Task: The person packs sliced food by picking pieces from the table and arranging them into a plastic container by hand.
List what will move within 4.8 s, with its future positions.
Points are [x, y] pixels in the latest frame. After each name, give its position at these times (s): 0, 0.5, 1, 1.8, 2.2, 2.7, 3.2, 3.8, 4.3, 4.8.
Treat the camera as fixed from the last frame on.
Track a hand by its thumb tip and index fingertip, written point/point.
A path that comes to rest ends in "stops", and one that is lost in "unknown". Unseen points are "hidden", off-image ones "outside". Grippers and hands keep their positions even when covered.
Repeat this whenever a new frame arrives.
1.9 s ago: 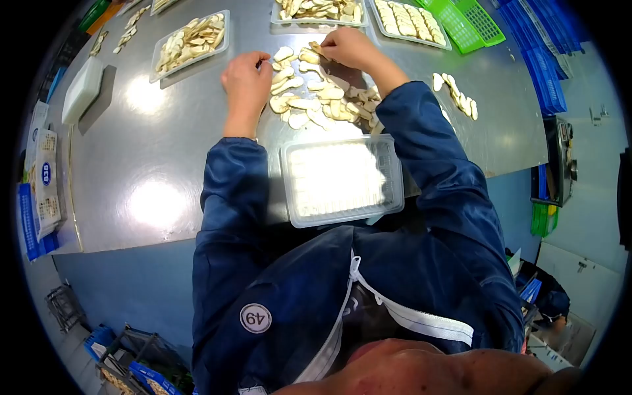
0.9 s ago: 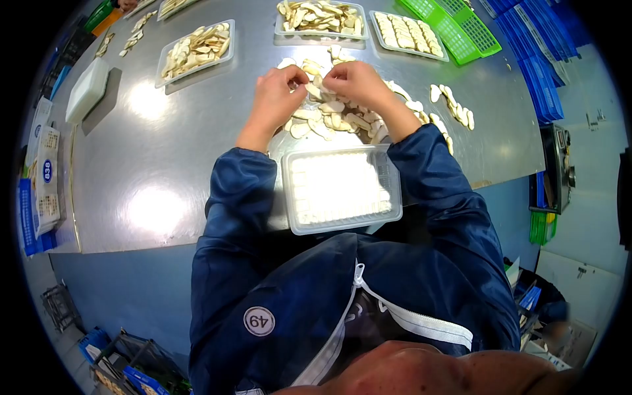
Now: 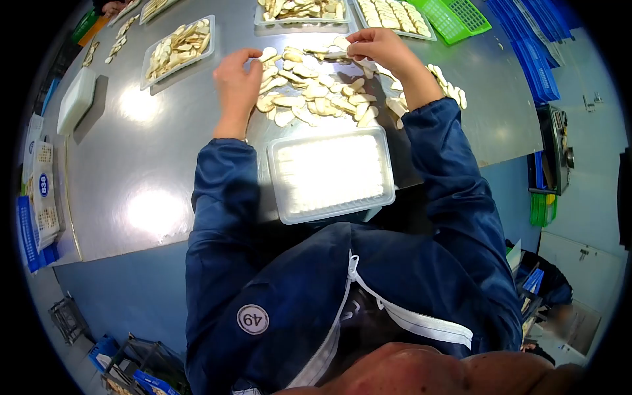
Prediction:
broad white food slice: [341, 43] [375, 70] [428, 108] [428, 109] hidden hidden hidden hidden hidden hidden
pale food slice: hidden hidden hidden hidden hidden [323, 33] [429, 107] hidden hidden hidden
long white food slice: hidden hidden hidden hidden hidden hidden hidden [322, 52] [367, 87] [392, 123]
left hand: [255, 61]/[258, 54] [243, 63]/[246, 55] [243, 63]/[244, 54] [239, 63]/[241, 57] [242, 63]/[244, 58] [244, 62]/[246, 58] [245, 62]/[247, 57] [237, 65]/[241, 60] [244, 78]/[248, 73] [212, 193]/[211, 185]
right hand: [348, 50]/[346, 42] [385, 77]/[380, 67] [434, 117]/[432, 111] [431, 110]/[432, 115] [337, 49]/[340, 44] [328, 44]/[333, 41] [436, 100]/[437, 97] [327, 56]/[333, 48] [378, 90]/[373, 82] [398, 129]/[400, 122]

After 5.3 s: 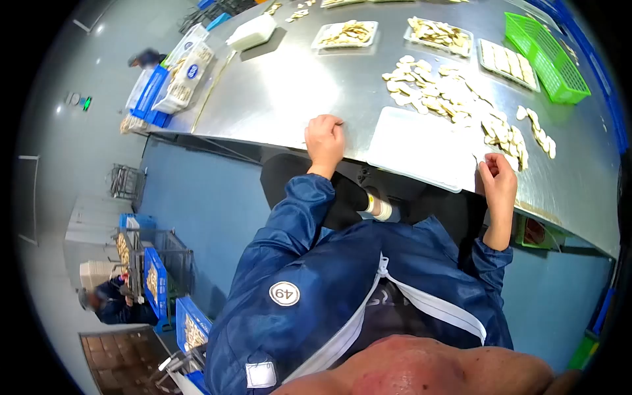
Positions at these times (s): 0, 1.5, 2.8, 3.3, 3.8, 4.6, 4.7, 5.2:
long white food slice: [480, 158] [475, 159] [479, 150] [478, 150] [478, 149] [424, 122] [405, 123] [407, 131]
left hand: [336, 125]/[340, 123] [389, 114]/[395, 111] [394, 103]/[398, 107] [392, 102]/[397, 105] [393, 102]/[398, 105] [393, 105]/[402, 109] [394, 105]/[403, 109] [392, 112]/[402, 112]
right hand: [483, 162]/[488, 157] [485, 164]/[491, 159] [484, 158]/[494, 155] [484, 159]/[494, 155] [484, 159]/[493, 155] [415, 118]/[418, 108] [407, 122]/[407, 112] [404, 127]/[407, 123]

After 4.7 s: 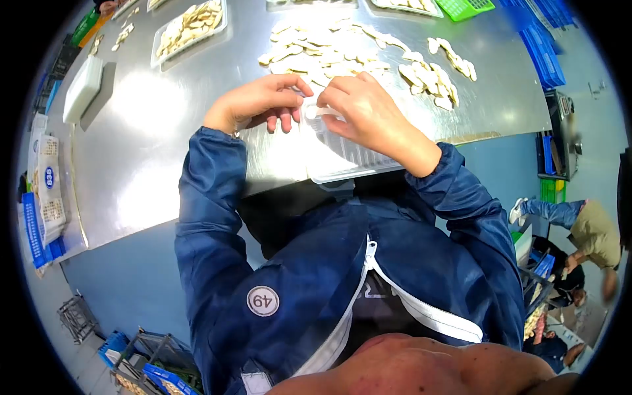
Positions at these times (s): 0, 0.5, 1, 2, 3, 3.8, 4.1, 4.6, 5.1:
oblong white food slice: hidden hidden hidden [317, 82] [353, 113] [373, 126] [381, 139] [390, 142] [382, 145]
left hand: [302, 99]/[310, 96] [301, 107]/[310, 99] [301, 107]/[308, 101] [297, 96]/[303, 96] [413, 65]/[408, 55] [103, 112]/[109, 78] [239, 162]/[253, 107] [366, 263]/[396, 208] [399, 338]/[439, 300]
right hand: [332, 116]/[330, 106] [325, 120]/[328, 115] [324, 112]/[334, 110] [322, 83]/[329, 75] [372, 113]/[365, 104] [387, 128]/[384, 121] [396, 141]/[391, 132] [403, 145]/[397, 137] [398, 147]/[393, 138]

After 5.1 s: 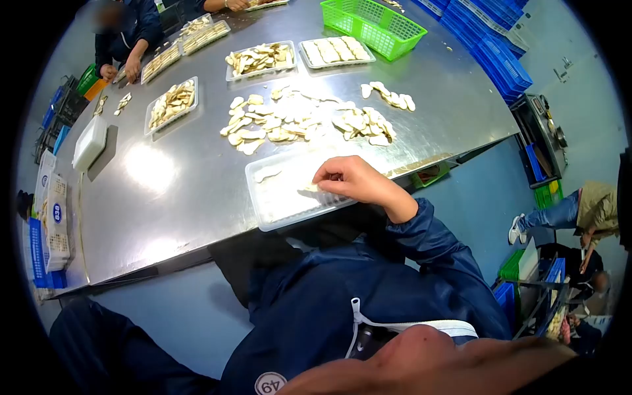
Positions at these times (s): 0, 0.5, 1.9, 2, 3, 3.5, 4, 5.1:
oblong white food slice: [309, 188] [304, 187] [310, 187] [310, 188] [292, 164] [288, 164] [285, 161] [290, 157]
left hand: [250, 311]/[273, 276] [252, 305]/[276, 268] outside outside outside outside [214, 104]/[220, 99] [232, 120]/[237, 116]
right hand: [323, 186]/[319, 180] [316, 186]/[312, 180] [323, 187]/[320, 182] [324, 187]/[319, 181] [305, 160]/[297, 156] [301, 163]/[300, 158] [296, 161]/[298, 157] [321, 151]/[323, 147]

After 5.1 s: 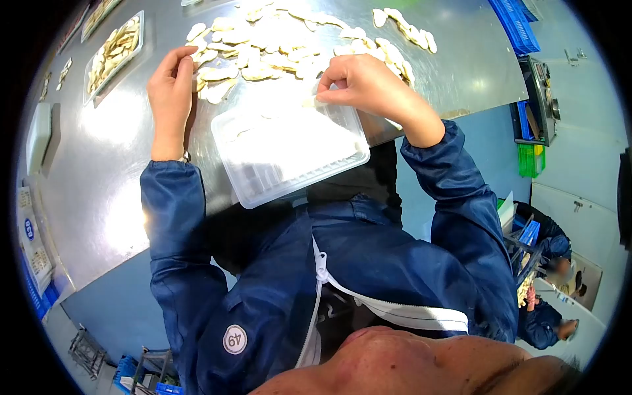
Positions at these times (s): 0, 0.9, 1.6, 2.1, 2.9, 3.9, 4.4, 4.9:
narrow pale food slice: hidden [282, 59] [282, 58] [297, 48] [335, 104] [340, 101] stops
thin white food slice: hidden hidden hidden hidden hidden [313, 54] [327, 62] [329, 92]
right hand: [322, 97]/[324, 90] [282, 64]/[286, 58] [285, 62]/[288, 49] [306, 53]/[307, 44] [332, 105]/[342, 105] [316, 53]/[324, 43] [333, 67]/[336, 64] [336, 94]/[331, 84]

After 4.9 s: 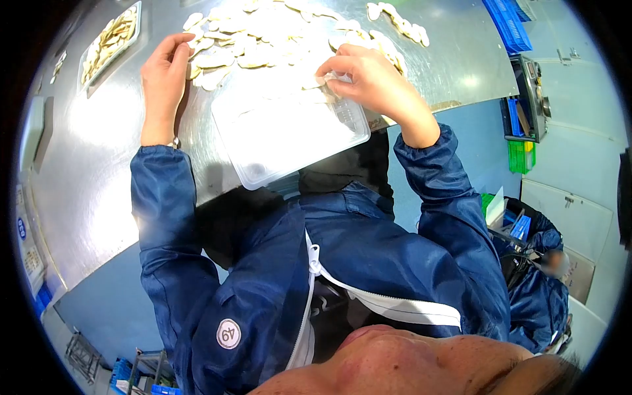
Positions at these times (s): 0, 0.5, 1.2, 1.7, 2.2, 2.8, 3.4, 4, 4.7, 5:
thin white food slice: [324, 80] [324, 94] [318, 95] [318, 95] [318, 95] [318, 95] [318, 95] [318, 95] [318, 95] hidden
rounded white food slice: hidden hidden hidden [319, 11] [311, 48] [312, 35] [353, 16] [343, 24] hidden hidden
white food slice: hidden hidden hidden hidden hidden hidden hidden [330, 6] [266, 57] [255, 117]
right hand: [331, 82]/[326, 72] [334, 85]/[335, 75] [327, 79]/[331, 73] [330, 13]/[335, 11] [323, 48]/[317, 42] [322, 40]/[325, 33] [355, 18]/[353, 16] [335, 11]/[336, 10] [279, 59]/[279, 53] [265, 113]/[261, 107]

